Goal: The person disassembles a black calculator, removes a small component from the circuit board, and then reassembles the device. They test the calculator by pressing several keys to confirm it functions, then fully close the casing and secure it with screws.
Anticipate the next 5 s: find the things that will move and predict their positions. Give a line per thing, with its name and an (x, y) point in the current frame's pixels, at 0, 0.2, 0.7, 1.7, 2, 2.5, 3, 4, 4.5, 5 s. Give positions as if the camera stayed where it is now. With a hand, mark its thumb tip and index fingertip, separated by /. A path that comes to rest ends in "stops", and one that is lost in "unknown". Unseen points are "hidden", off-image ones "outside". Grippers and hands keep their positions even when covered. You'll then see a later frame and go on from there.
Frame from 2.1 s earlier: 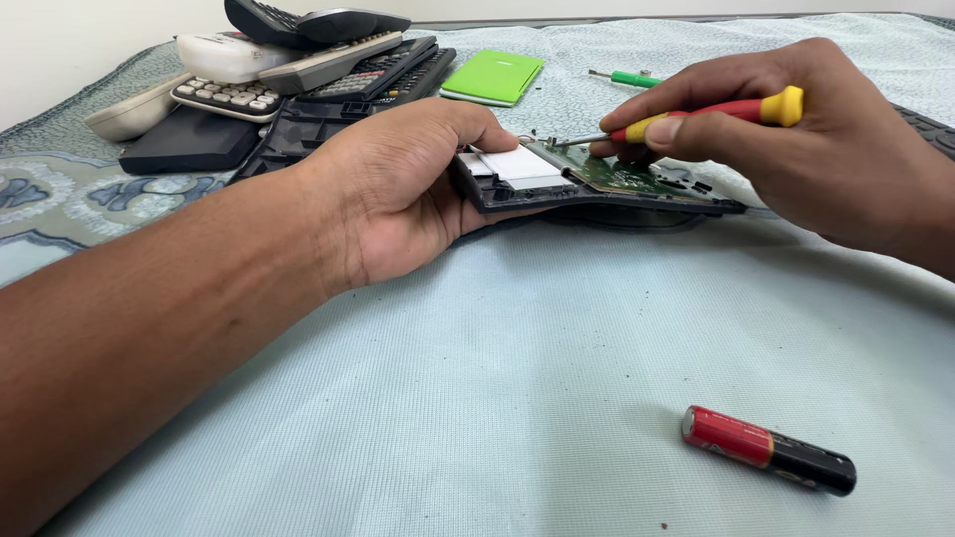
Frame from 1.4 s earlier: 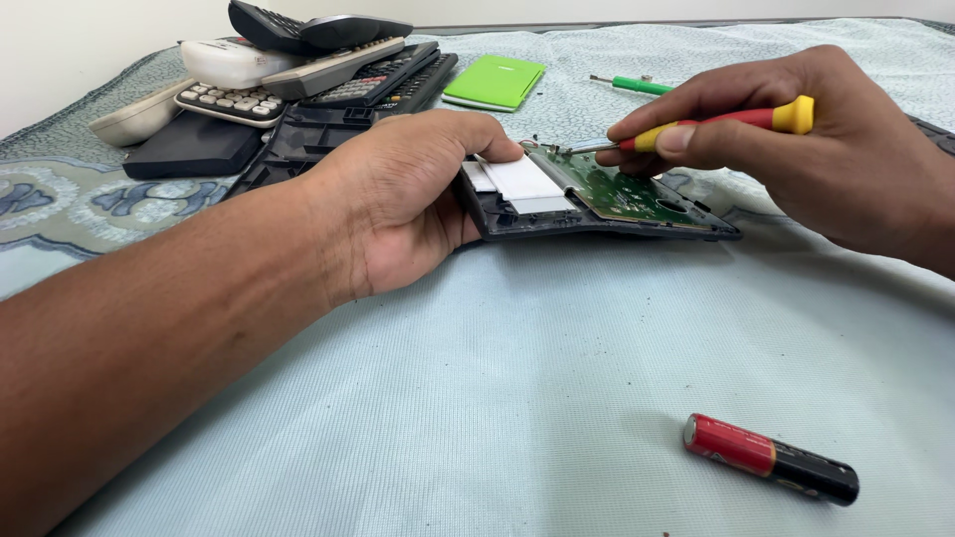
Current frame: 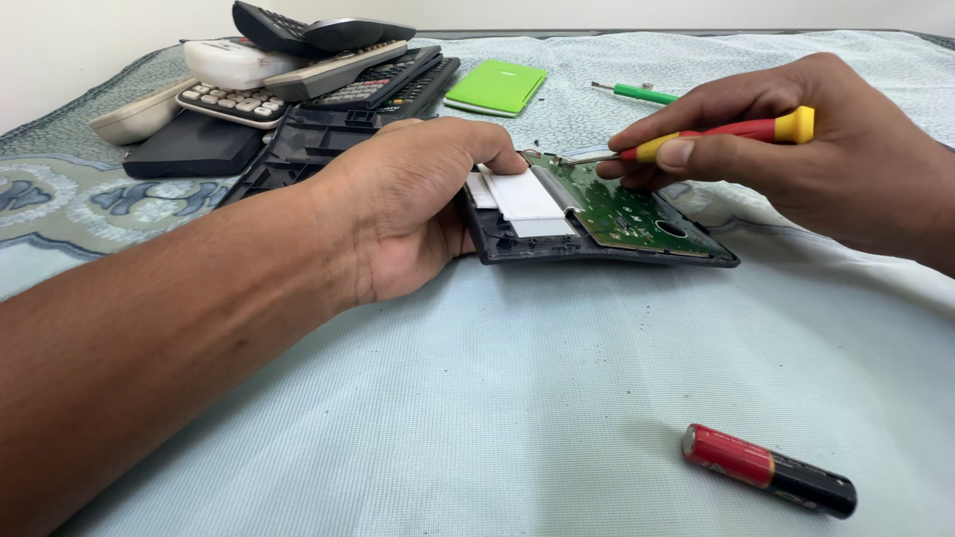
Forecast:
red and yellow screwdriver: (697, 142) (702, 142) (693, 141) (694, 144) (690, 140) (691, 144) (693, 138) (698, 140) (688, 145) (672, 148)
right hand: (669, 164)/(638, 156) (669, 154)/(630, 150) (668, 159)/(628, 147) (671, 154)/(629, 151) (670, 151)/(634, 152) (667, 156)/(625, 159) (673, 149)/(626, 154) (679, 146)/(636, 136) (663, 159)/(624, 143) (646, 170)/(613, 153)

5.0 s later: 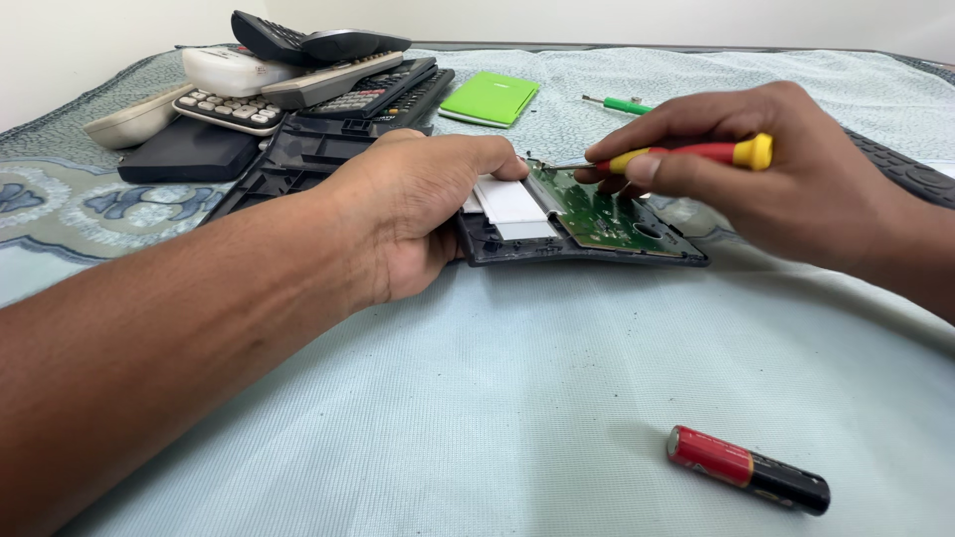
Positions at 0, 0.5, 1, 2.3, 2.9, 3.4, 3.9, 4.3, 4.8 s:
opened black calculator with green circuit board: (570, 216) (575, 211) (597, 160) (591, 210) (591, 217) stops
red and yellow screwdriver: (661, 160) (650, 163) (683, 126) (684, 153) (683, 154) (688, 155) (684, 156) (690, 153) (675, 161)
left hand: (522, 152)/(514, 174) (512, 153)/(508, 173) (483, 96)/(535, 134) (537, 154)/(526, 168) stops
right hand: (636, 180)/(605, 163) (623, 184)/(590, 166) (663, 127)/(627, 126) (654, 167)/(625, 163) (652, 168)/(622, 161) (662, 164)/(625, 161) (660, 170)/(628, 166) (666, 167)/(633, 163) (655, 186)/(627, 171)

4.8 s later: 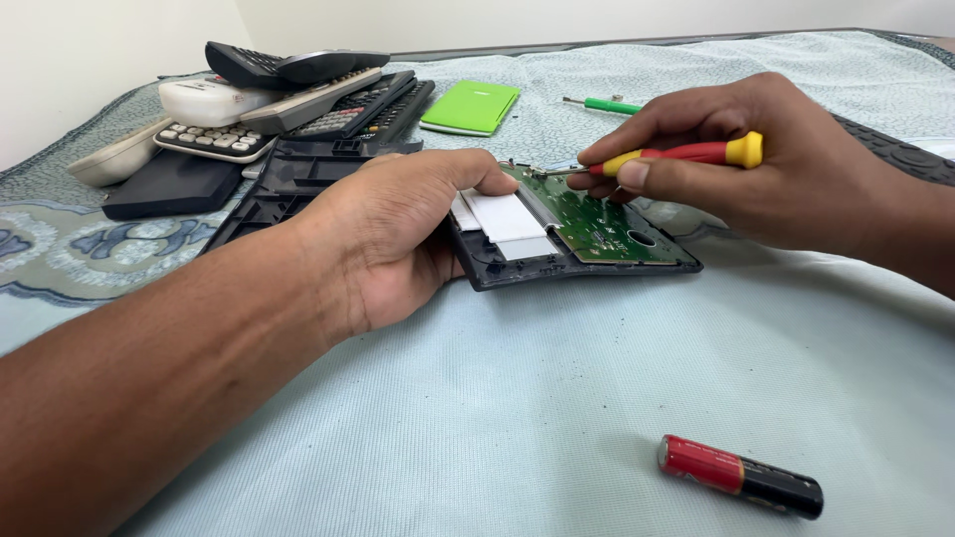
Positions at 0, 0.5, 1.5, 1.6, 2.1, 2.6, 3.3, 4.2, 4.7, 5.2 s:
opened black calculator with green circuit board: (563, 228) (558, 222) (555, 261) (556, 261) (547, 274) stops
red and yellow screwdriver: (649, 161) (689, 133) (687, 171) stops
small silver button cell battery: hidden hidden hidden hidden hidden (599, 178) (598, 152) (584, 148) (592, 143) (575, 147)
left hand: (512, 171)/(506, 183) (510, 163)/(507, 173) (548, 202)/(532, 179) (541, 206)/(529, 193) (540, 209)/(520, 203) (513, 166)/(517, 158) (593, 171)/(585, 151) (598, 155)/(578, 164) (581, 147)/(574, 115) (593, 169)/(587, 143)
right hand: (632, 186)/(604, 173) (674, 112)/(638, 140) (646, 204)/(637, 188) (652, 203)/(645, 189) (633, 189)/(615, 182) (615, 175)/(588, 186) (624, 132)/(609, 194) (602, 175)/(577, 139) (623, 132)/(599, 164) (657, 115)/(674, 108)

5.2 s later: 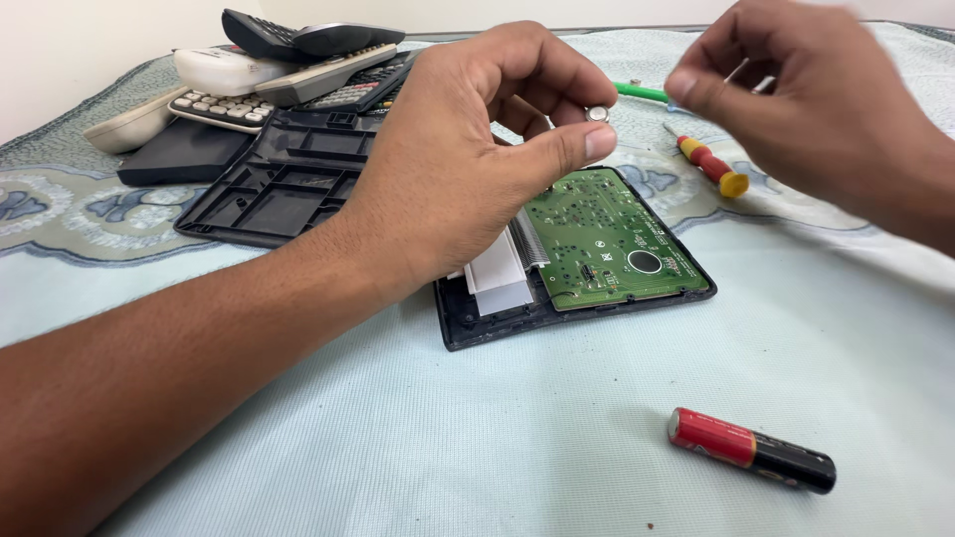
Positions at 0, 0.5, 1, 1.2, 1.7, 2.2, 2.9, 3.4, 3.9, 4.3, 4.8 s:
red and yellow screwdriver: (701, 158) (699, 110) (684, 148) (686, 153) (682, 154) (676, 159) (674, 159) (675, 154) (675, 158) (690, 145) (668, 168)
small silver button cell battery: (597, 115) (557, 97) (571, 81) (574, 86) (571, 89) (571, 102) (568, 107) (569, 105) (567, 111) (558, 97) (545, 76)
left hand: (616, 139)/(609, 111) (542, 88)/(571, 110) (558, 81)/(583, 106) (560, 83)/(585, 108) (552, 82)/(588, 114) (557, 99)/(584, 120) (554, 105)/(578, 124) (553, 97)/(577, 122) (552, 104)/(580, 126) (564, 83)/(574, 102) (552, 91)/(543, 46)
right hand: (681, 89)/(698, 84) (702, 83)/(645, 60) (646, 110)/(597, 89) (641, 110)/(599, 98) (637, 114)/(601, 105) (623, 125)/(591, 122) (631, 138)/(593, 125) (635, 132)/(602, 122) (624, 142)/(583, 115) (655, 98)/(617, 80) (632, 125)/(593, 117)

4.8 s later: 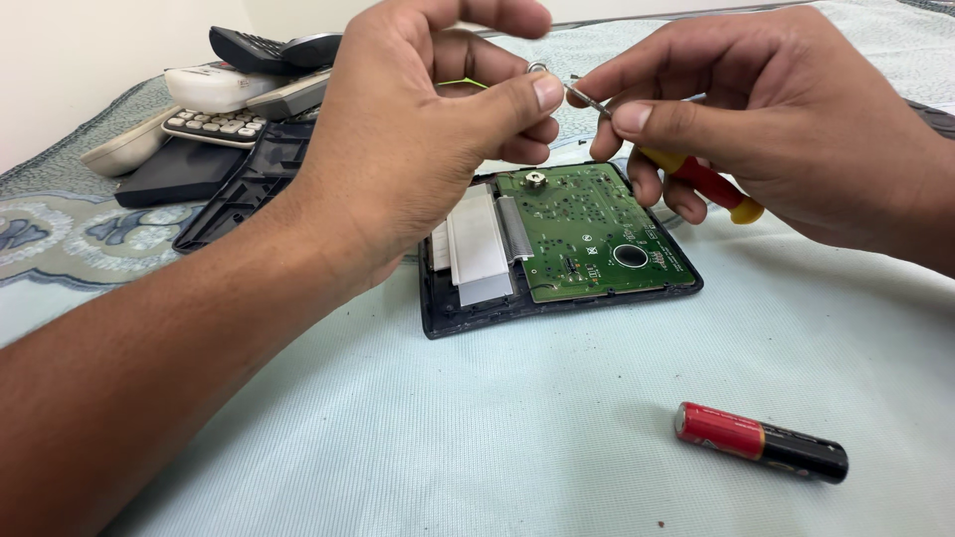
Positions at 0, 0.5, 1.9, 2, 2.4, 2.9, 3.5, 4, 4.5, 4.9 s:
red and yellow screwdriver: (667, 157) (671, 162) (694, 131) (699, 139) (692, 144) (682, 151) (669, 161) stops
small silver button cell battery: (537, 70) (574, 131) (533, 117) (530, 116) (544, 177) hidden hidden hidden hidden hidden
left hand: (546, 85)/(534, 40) (571, 131)/(572, 127) (535, 113)/(552, 105) (537, 105)/(558, 94) (548, 188)/(550, 174) (543, 186)/(542, 176) (542, 191)/(533, 176) (544, 192)/(541, 179) (538, 184)/(541, 149) (533, 179)/(529, 162)
right hand: (629, 114)/(590, 108) (624, 151)/(595, 139) (635, 117)/(610, 104) (662, 137)/(656, 129) (649, 150)/(638, 144) (598, 165)/(592, 150) (586, 182)/(566, 177) (583, 188)/(564, 182) (577, 195)/(566, 183) (581, 184)/(562, 176)

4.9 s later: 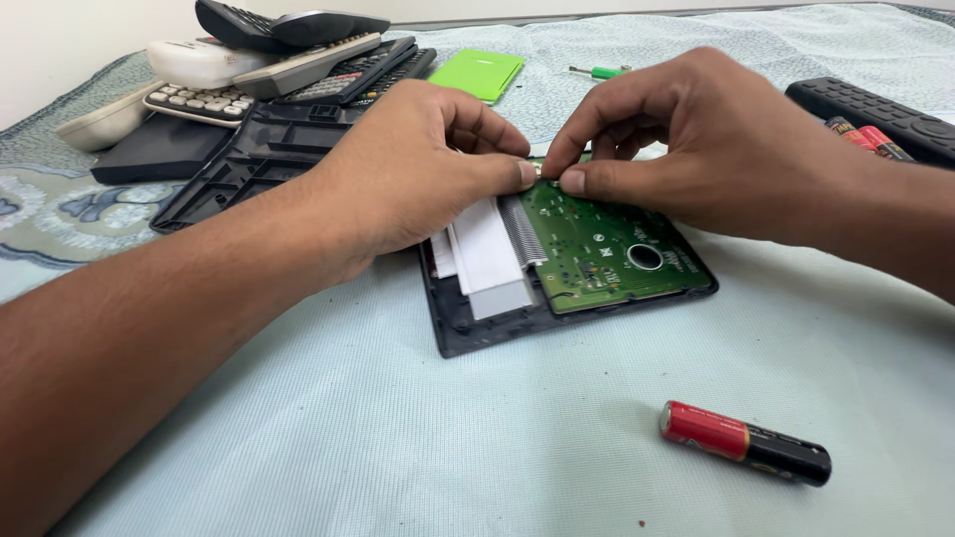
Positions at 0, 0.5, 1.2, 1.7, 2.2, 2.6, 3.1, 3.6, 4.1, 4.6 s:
opened black calculator with green circuit board: (555, 248) (570, 243) (567, 245) (572, 251) (553, 242) (530, 238) (538, 241) stops
red and yellow screwdriver: (664, 166) (664, 166) hidden hidden hidden (646, 159) (643, 168) (643, 166) (643, 165) (643, 158)
left hand: (528, 178)/(524, 161) (542, 148)/(542, 115) (517, 164)/(525, 149) (545, 193)/(529, 182) (542, 181)/(535, 173) (553, 186)/(531, 154) (533, 174)/(537, 162) (542, 172)/(540, 149) (520, 183)/(522, 170) (537, 181)/(520, 176)
right hand: (575, 185)/(556, 177) (584, 159)/(584, 150) (573, 169)/(573, 159) (592, 180)/(584, 175) (651, 168)/(647, 153) (599, 177)/(581, 163) (578, 181)/(566, 171) (577, 176)/(562, 169) (588, 187)/(571, 179) (594, 173)/(575, 166)

